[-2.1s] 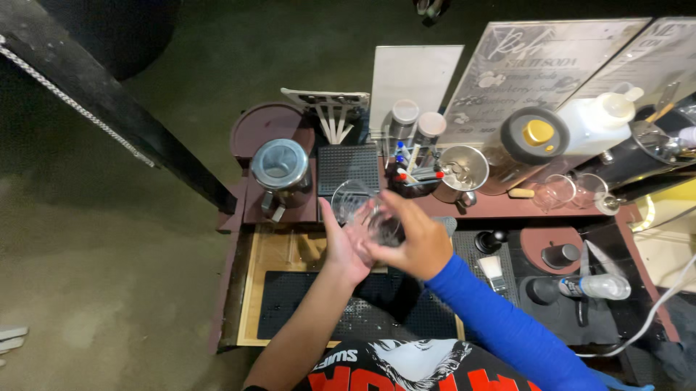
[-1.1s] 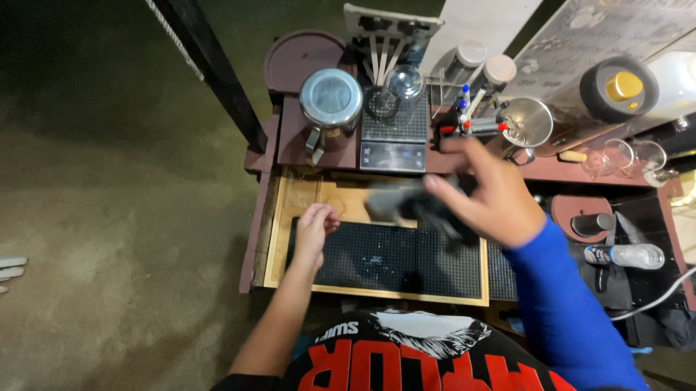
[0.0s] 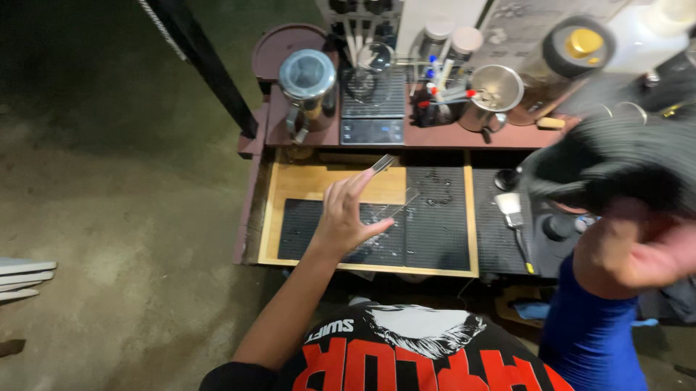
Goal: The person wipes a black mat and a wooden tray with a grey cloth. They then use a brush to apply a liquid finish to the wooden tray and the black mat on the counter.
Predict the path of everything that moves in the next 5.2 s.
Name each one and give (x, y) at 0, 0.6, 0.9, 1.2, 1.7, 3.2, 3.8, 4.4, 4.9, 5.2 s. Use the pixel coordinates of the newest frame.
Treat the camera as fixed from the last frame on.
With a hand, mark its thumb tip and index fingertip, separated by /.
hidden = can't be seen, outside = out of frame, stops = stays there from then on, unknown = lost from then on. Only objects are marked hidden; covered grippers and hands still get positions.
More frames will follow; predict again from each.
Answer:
clear acrylic riser stand: (386, 192) (540, 228) (595, 238) (586, 235) (554, 228) (681, 280) (510, 202) (461, 162) (470, 160) (482, 167)
grey cloth: (614, 163) outside (662, 313) (670, 270) outside (644, 289) (478, 206) (451, 164) (461, 162) (463, 207)
left hand: (390, 223)/(369, 173) (521, 251)/(523, 205) (567, 263)/(581, 213) (590, 259)/(548, 198) (518, 213)/(544, 208) (644, 317)/(640, 215) (456, 176)/(498, 152) (414, 147)/(450, 123) (424, 143)/(467, 118) (420, 132)/(489, 119)
right hand: (616, 192)/(627, 155) (655, 290)/(657, 280) outside (654, 321)/(643, 297) outside (591, 310)/(603, 295) (469, 246)/(483, 238) (437, 201)/(454, 193) (446, 199)/(457, 186) (461, 233)/(441, 191)

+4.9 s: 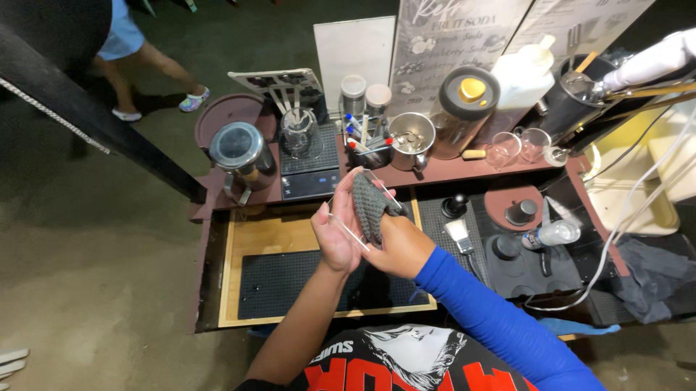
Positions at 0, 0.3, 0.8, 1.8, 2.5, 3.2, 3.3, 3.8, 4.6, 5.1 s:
clear acrylic riser stand: (363, 209) (377, 213) (387, 220) (375, 200) (397, 209) (415, 209) (411, 205) (410, 211) (410, 231) (410, 240)
grey cloth: (372, 206) (379, 249) (384, 262) (395, 258) (430, 227) (474, 234) (462, 216) (426, 211) (410, 230) (427, 260)
left hand: (321, 200)/(363, 169) (318, 189)/(382, 166) (339, 199)/(402, 188) (334, 192)/(371, 174) (431, 224)/(388, 173) (382, 201)/(379, 205) (389, 202)/(385, 204) (398, 223)/(413, 176) (386, 218)/(411, 191) (390, 208)/(419, 233)
right hand: (364, 243)/(374, 228) (381, 273)/(357, 236) (387, 282)/(365, 244) (398, 271)/(392, 244) (426, 229)/(415, 206) (504, 207)/(496, 183) (490, 233)/(457, 193) (411, 227)/(412, 188) (406, 249)/(420, 210) (441, 224)/(422, 237)

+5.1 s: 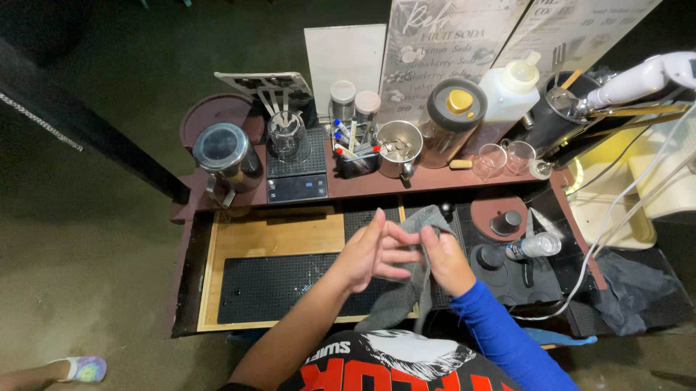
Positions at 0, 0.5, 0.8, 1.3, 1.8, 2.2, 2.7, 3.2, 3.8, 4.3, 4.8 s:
clear acrylic riser stand: (394, 245) (382, 245) (386, 229) (392, 226) (386, 222) (392, 219) (401, 222) (395, 222) (400, 247) (396, 220) (383, 228)
grey cloth: (411, 266) (397, 262) (409, 247) (394, 266) (411, 241) (410, 246) (432, 225) (405, 254) (422, 263) (415, 242) (398, 273)
left hand: (375, 213)/(404, 239) (382, 217)/(384, 220) (389, 222)/(376, 185) (391, 219)/(384, 180) (378, 205)/(379, 173) (381, 199)/(380, 176) (414, 229)/(399, 189) (391, 211)/(378, 181) (402, 283)/(413, 206) (360, 209)/(380, 207) (376, 214)/(375, 216)
right hand: (426, 230)/(407, 243) (424, 237)/(406, 229) (419, 233)/(401, 223) (443, 212)/(399, 215) (442, 219)/(424, 207) (420, 231)/(412, 211) (429, 221)/(419, 210) (403, 246)/(395, 230) (425, 253)/(408, 240) (413, 246)/(407, 226) (425, 245)/(404, 235)

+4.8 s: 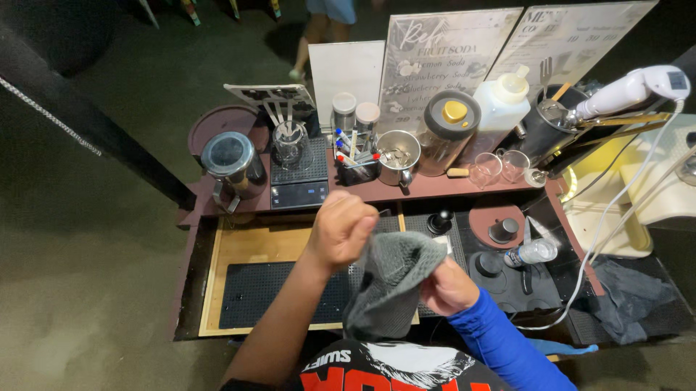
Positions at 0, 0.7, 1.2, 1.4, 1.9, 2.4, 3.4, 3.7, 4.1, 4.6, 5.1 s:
clear acrylic riser stand: (376, 235) (400, 245) (378, 244) (386, 245) (370, 245) (360, 243) (368, 234) (375, 236) (385, 244) (390, 259) (381, 252)
grey cloth: (391, 280) (413, 262) (393, 272) (404, 258) (385, 269) (371, 277) (382, 262) (375, 278) (399, 251) (418, 260) (413, 279)
left hand: (370, 220)/(368, 223) (399, 232)/(412, 226) (363, 220)/(366, 227) (381, 241)/(378, 244) (361, 230)/(362, 238) (336, 207)/(338, 216) (355, 212)/(356, 218) (362, 217)/(362, 223) (402, 276)/(384, 221) (403, 297)/(408, 236) (396, 290)/(391, 219)
right hand: (417, 252)/(396, 244) (415, 249)/(407, 242) (402, 270)/(385, 260) (405, 244)/(393, 239) (390, 247)/(380, 239) (366, 276)/(357, 272) (387, 256)/(378, 233) (373, 267)/(364, 256) (407, 241)/(398, 226) (419, 237)/(408, 234) (406, 283)/(401, 262)

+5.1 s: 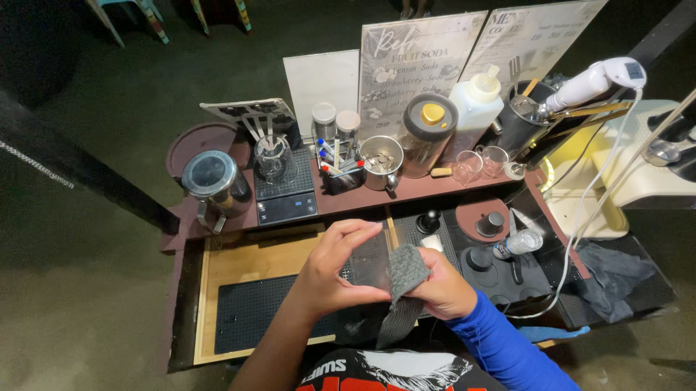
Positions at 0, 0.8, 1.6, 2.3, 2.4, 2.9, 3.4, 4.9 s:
clear acrylic riser stand: (370, 261) (382, 224) (361, 244) (372, 211) (375, 212) (375, 213) (384, 217) (371, 222)
grey cloth: (405, 285) (409, 240) (407, 241) (374, 261) (380, 255) (375, 250) (393, 247) (406, 251)
left hand: (388, 298)/(377, 227) (378, 249)/(365, 216) (335, 219)/(338, 223) (349, 239)/(350, 236) (351, 234)/(350, 229) (354, 224)/(352, 216) (370, 238)/(367, 235) (345, 217)/(349, 210)
right hand: (398, 289)/(392, 269) (405, 248)/(406, 230) (450, 200)/(441, 190) (393, 238)/(379, 226) (389, 243)/(379, 231) (368, 258)/(367, 247) (389, 240)/(389, 231) (413, 236)/(411, 229)

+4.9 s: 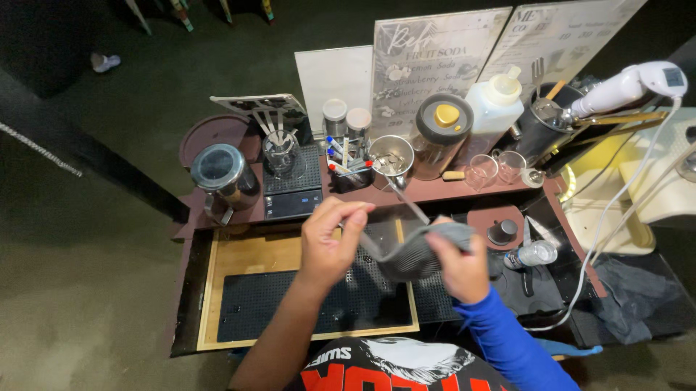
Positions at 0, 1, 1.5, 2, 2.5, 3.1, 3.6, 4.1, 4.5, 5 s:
clear acrylic riser stand: (389, 220) (403, 212) (396, 224) (380, 238) (360, 234) (313, 218) (344, 251) (316, 248) (329, 208) (341, 186)
grey cloth: (424, 252) (416, 244) (403, 242) (390, 262) (384, 267) (373, 286) stops
black pen holder with markers: (350, 175) (350, 175) (350, 175) (350, 175) (350, 175) (350, 175) (350, 175) (351, 186) (332, 159) (340, 164)
left hand: (363, 214)/(368, 207) (394, 250)/(373, 182) (386, 257)/(373, 201) (370, 274)/(363, 223) (353, 269)/(332, 217) (324, 248)/(283, 214) (335, 282)/(322, 228) (319, 280)/(289, 237) (334, 232)/(306, 194) (336, 210)/(322, 181)
right hand: (430, 236)/(428, 230) (428, 213)/(423, 209) (423, 219)/(417, 212) (391, 235)/(383, 228) (380, 247)/(380, 251) (353, 252)/(362, 210) (358, 279)/(348, 226) (362, 197)/(368, 184) (354, 171)/(358, 160) (356, 173)/(364, 161)

